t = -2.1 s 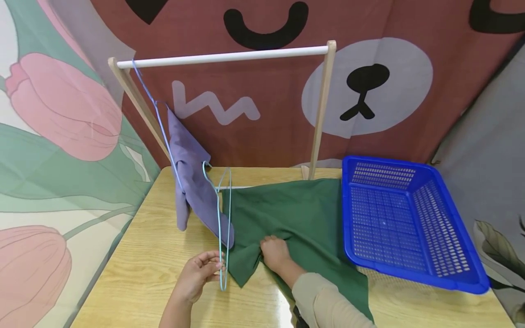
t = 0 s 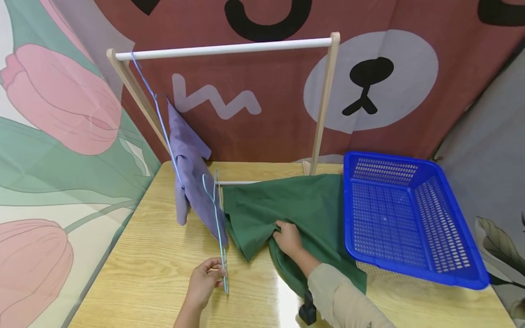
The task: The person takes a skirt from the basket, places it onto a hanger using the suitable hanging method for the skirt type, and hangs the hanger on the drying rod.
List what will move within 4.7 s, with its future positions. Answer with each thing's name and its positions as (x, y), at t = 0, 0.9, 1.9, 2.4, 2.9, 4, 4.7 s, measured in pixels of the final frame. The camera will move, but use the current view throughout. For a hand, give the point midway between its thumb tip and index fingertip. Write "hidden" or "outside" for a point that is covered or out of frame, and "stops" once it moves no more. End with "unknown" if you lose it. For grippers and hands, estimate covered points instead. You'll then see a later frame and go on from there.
light blue wire hanger: (220, 230) (224, 233) (233, 234) (240, 235) (241, 233) (251, 234) (254, 235)
dark green skirt: (304, 225) (309, 222) (312, 219) (313, 219) (309, 224) (301, 228) (299, 228)
left hand: (227, 267) (232, 271) (239, 272) (247, 273) (251, 272) (261, 273) (263, 273)
right hand: (275, 230) (284, 220) (291, 211) (289, 211) (283, 223) (280, 241) (270, 243)

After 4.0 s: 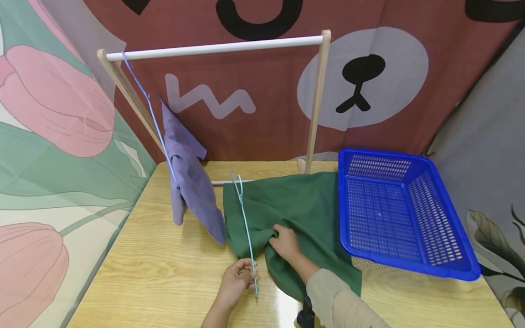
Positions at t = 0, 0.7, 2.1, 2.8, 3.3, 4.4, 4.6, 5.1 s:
light blue wire hanger: (247, 232) (250, 233) (261, 235) (261, 238) (261, 240) (265, 243) stops
left hand: (258, 271) (260, 271) (264, 282) (237, 265) (224, 254) (225, 243) (223, 241) (220, 237)
right hand: (276, 238) (267, 241) (265, 224) (265, 220) stops

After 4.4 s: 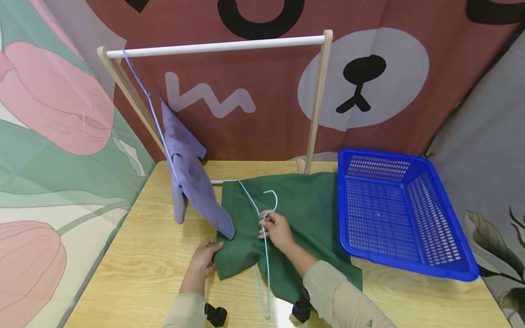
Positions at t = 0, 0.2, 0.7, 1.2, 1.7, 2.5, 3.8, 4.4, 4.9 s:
light blue wire hanger: (264, 242) (265, 242) (265, 242) (267, 243) (270, 241) (277, 240) (286, 237) (280, 236) (278, 233)
dark green skirt: (295, 231) (295, 230) (294, 232) (296, 233) (278, 250) (274, 244) (277, 248) stops
left hand: (224, 242) (222, 240) (220, 237) (219, 237) (217, 236) (214, 236) (210, 254) (246, 262) (268, 264)
right hand: (262, 219) (263, 219) (263, 219) (266, 220) (270, 218) (279, 217) (286, 213) (279, 211) (278, 206)

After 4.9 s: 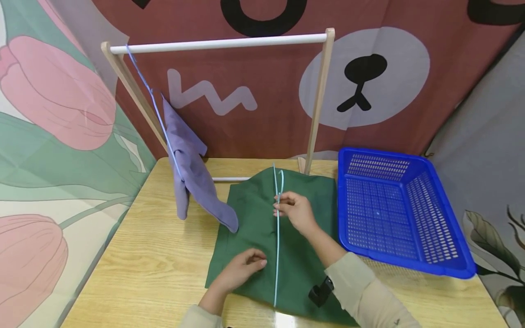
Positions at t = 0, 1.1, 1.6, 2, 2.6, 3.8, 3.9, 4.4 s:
light blue wire hanger: (278, 230) (271, 219) (262, 200) (260, 180) (255, 154) (257, 125) (259, 123) (269, 106)
dark green skirt: (280, 246) (286, 245) (283, 238) (280, 229) (265, 209) (263, 189) (264, 187) (272, 177)
left hand: (268, 260) (275, 253) (266, 237) (256, 220) (249, 194) (249, 161) (250, 158) (257, 143)
right hand: (278, 203) (272, 185) (290, 166) (315, 141) (323, 124) (319, 107) stops

